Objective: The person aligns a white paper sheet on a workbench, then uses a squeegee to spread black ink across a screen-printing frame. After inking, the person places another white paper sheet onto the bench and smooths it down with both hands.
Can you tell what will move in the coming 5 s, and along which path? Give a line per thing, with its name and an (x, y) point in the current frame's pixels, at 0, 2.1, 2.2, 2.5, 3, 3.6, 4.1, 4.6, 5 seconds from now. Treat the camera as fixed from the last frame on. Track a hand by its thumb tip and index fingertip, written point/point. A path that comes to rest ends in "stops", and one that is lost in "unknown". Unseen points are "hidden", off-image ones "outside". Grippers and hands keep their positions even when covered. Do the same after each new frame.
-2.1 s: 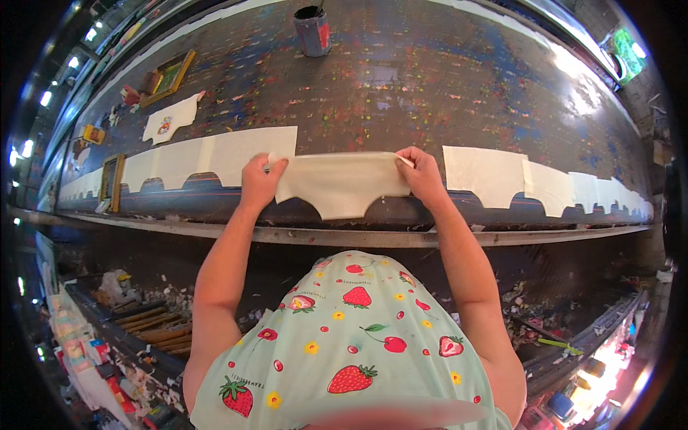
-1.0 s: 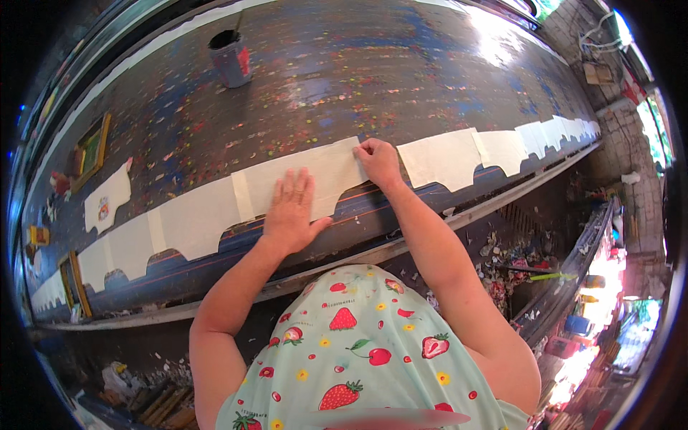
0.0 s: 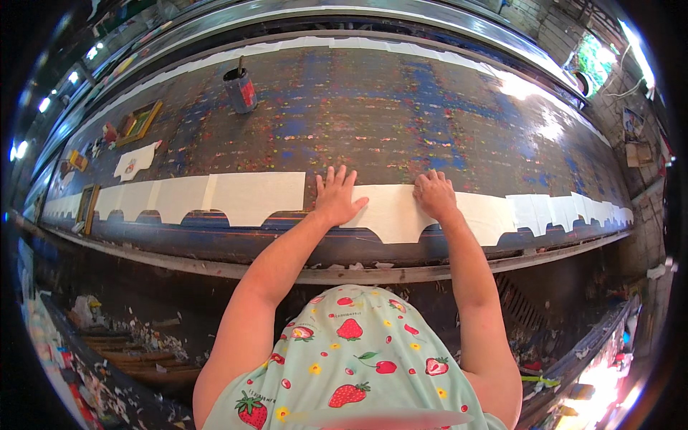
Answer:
cream fabric cutout: (389, 210) (347, 197) stops
cream fabric cutout: (480, 217) (480, 217) (480, 217) (466, 216) (483, 246) (442, 202) (444, 201) (445, 201) (428, 199)
left hand: (364, 199)/(350, 172) (375, 216)/(376, 190) (383, 216)/(382, 189) (423, 211)/(417, 180) (431, 234)/(438, 226) (384, 179)/(376, 181) (390, 181)/(385, 179) (410, 195)/(394, 168) (486, 209)/(470, 181)
right hand: (418, 193)/(421, 188) (405, 189)/(404, 189) (409, 192)/(407, 192) (481, 205)/(484, 199) (499, 264)/(493, 257) (474, 190)/(474, 194) (480, 191)/(479, 195) (477, 189)/(475, 191) (516, 202)/(516, 197)

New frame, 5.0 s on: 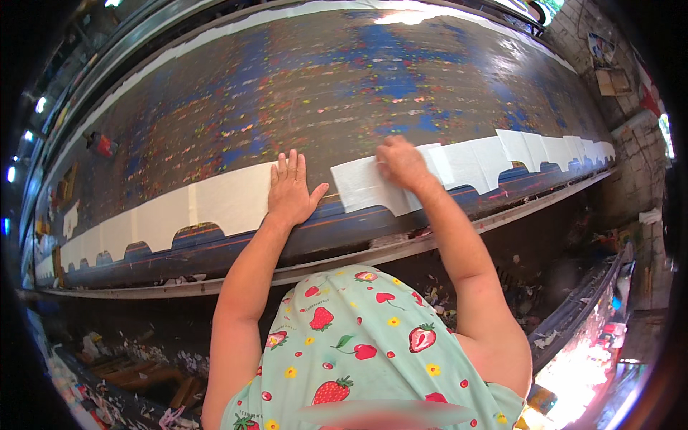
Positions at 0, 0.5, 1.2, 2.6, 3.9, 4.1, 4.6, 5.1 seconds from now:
white fabric cutout: (382, 181) (406, 222) (345, 178) stops
white fabric cutout: (473, 163) (473, 163) (473, 163) (467, 165) (444, 159) stops
left hand: (325, 187)/(299, 156) (352, 203)/(361, 191) (282, 170)/(272, 176) (429, 162)/(408, 132) (384, 156)/(380, 157) (390, 158)/(385, 149) (470, 172)/(453, 141) (494, 155)/(481, 128)
right hand: (381, 164)/(382, 158) (419, 237)/(415, 234) (394, 152)/(396, 156) (478, 145)/(481, 142) (474, 146)/(474, 148) (474, 145)/(475, 148) (478, 143)/(474, 145) (525, 141)/(526, 137)

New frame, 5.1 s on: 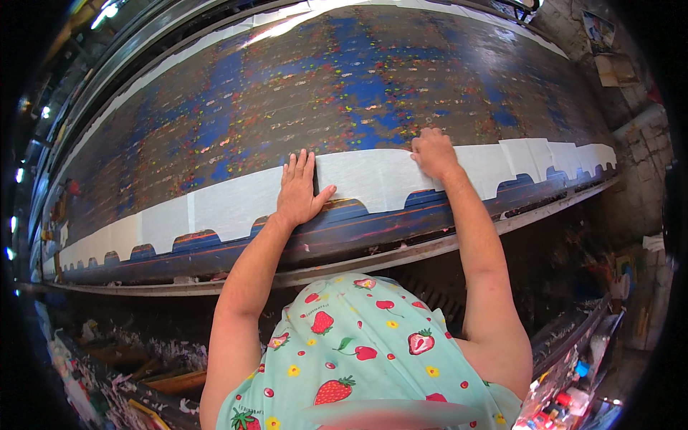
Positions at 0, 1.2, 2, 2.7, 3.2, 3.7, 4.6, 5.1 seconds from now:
white fabric cutout: (371, 177) (337, 184) (330, 182) stops
white fabric cutout: (480, 169) (480, 169) (480, 169) (479, 170) (484, 222) (442, 166) (447, 157) (447, 162)
left hand: (331, 188)/(312, 154) (277, 178)/(272, 177) (397, 182)/(377, 149) (441, 172)/(431, 145) (423, 214)/(420, 213) (370, 152)/(366, 154) (457, 165)/(436, 137) (498, 159)/(484, 132)
right hand: (410, 157)/(415, 150) (396, 156)/(399, 161) (412, 157)/(413, 156) (482, 152)/(485, 147) (506, 231)/(499, 224) (471, 150)/(471, 151) (472, 146)/(468, 146) (531, 146)/(534, 140)

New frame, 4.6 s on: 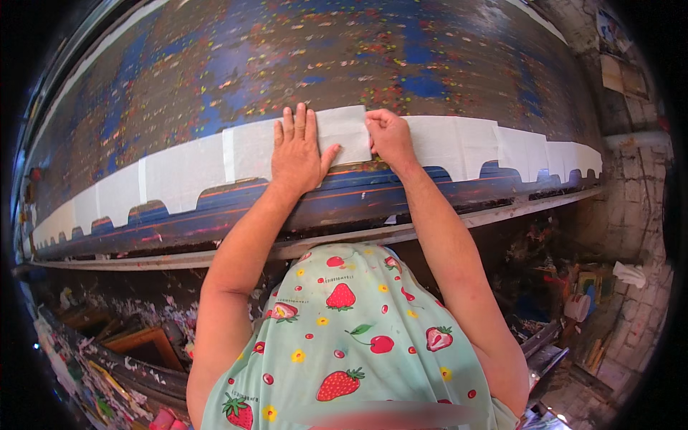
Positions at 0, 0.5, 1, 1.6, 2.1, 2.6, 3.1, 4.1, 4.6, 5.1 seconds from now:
white fabric cutout: (451, 144) (449, 144) (453, 204) (414, 142) (419, 139) (432, 132) (420, 137) stops
white fabric cutout: (522, 153) (522, 153) (522, 153) (522, 153) (522, 153) (522, 153) (522, 154) (501, 142) (506, 140) (500, 139)
left hand: (335, 146)/(309, 111) (409, 140)/(391, 103) (388, 189)/(395, 177) (339, 121)/(331, 123) (340, 121)/(335, 118) (419, 150)/(399, 115) (493, 137)/(484, 107) (439, 118)/(434, 119) (467, 142)/(460, 114) (523, 159)/(517, 127)
right hand: (365, 121)/(363, 121) (475, 127)/(480, 121) (490, 225)/(485, 221) (451, 127)/(453, 129) (456, 124)/(456, 127) (458, 118)/(451, 117) (525, 137)/(527, 132) (511, 128)/(511, 130) (512, 130)/(510, 131) (531, 135)/(530, 134)

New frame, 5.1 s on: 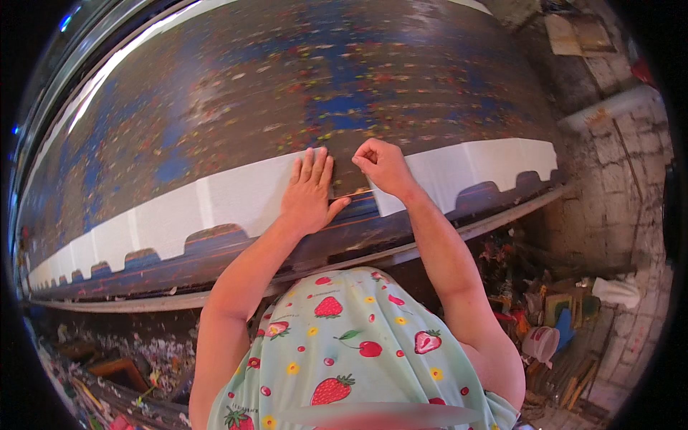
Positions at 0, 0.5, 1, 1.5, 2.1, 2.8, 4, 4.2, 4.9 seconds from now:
white fabric cutout: (430, 177) (431, 182) (435, 231) (379, 172) (383, 168) (368, 169) stops
white fabric cutout: (503, 160) (503, 160) (503, 160) (503, 160) (503, 160) (495, 162) (482, 157) (480, 153) (496, 150)
left hand: (345, 199)/(327, 157) (387, 174)/(372, 134) (351, 225)/(347, 223) (300, 162)/(292, 161) (358, 172)/(346, 145) (457, 161)/(447, 127) (402, 147)/(398, 145) (404, 148)/(401, 141) (489, 157)/(474, 128)
right hand: (357, 159)/(359, 158) (438, 155)/(439, 150) (463, 211)/(454, 205) (420, 146)/(427, 152) (422, 144)/(421, 146) (501, 144)/(502, 140) (485, 142)/(487, 145) (488, 141)/(488, 144) (493, 136)/(489, 136)

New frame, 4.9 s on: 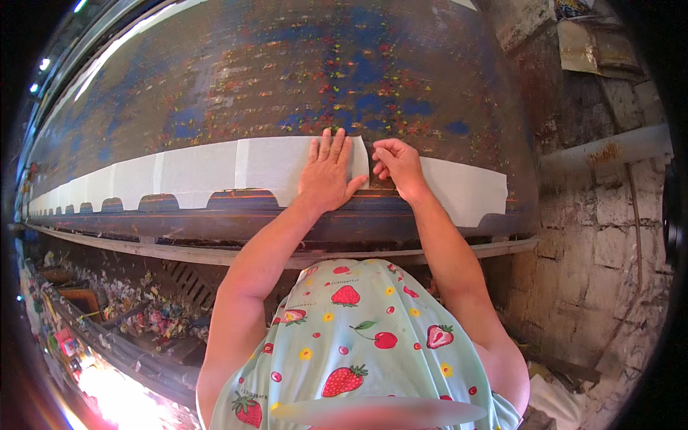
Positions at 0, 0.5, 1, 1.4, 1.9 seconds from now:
white fabric cutout: (296, 167) (332, 169) stops
white fabric cutout: (464, 190) (452, 189) (449, 244) (423, 181) (422, 172)
left hand: (363, 177)/(345, 137) (409, 171)/(394, 136) (392, 223)/(395, 216) (355, 153)/(349, 151) (354, 143)/(351, 131)
right hand: (379, 149)/(376, 149) (487, 179)/(490, 173) (485, 254)/(478, 246) (463, 167)/(462, 164) (465, 158)/(464, 160)

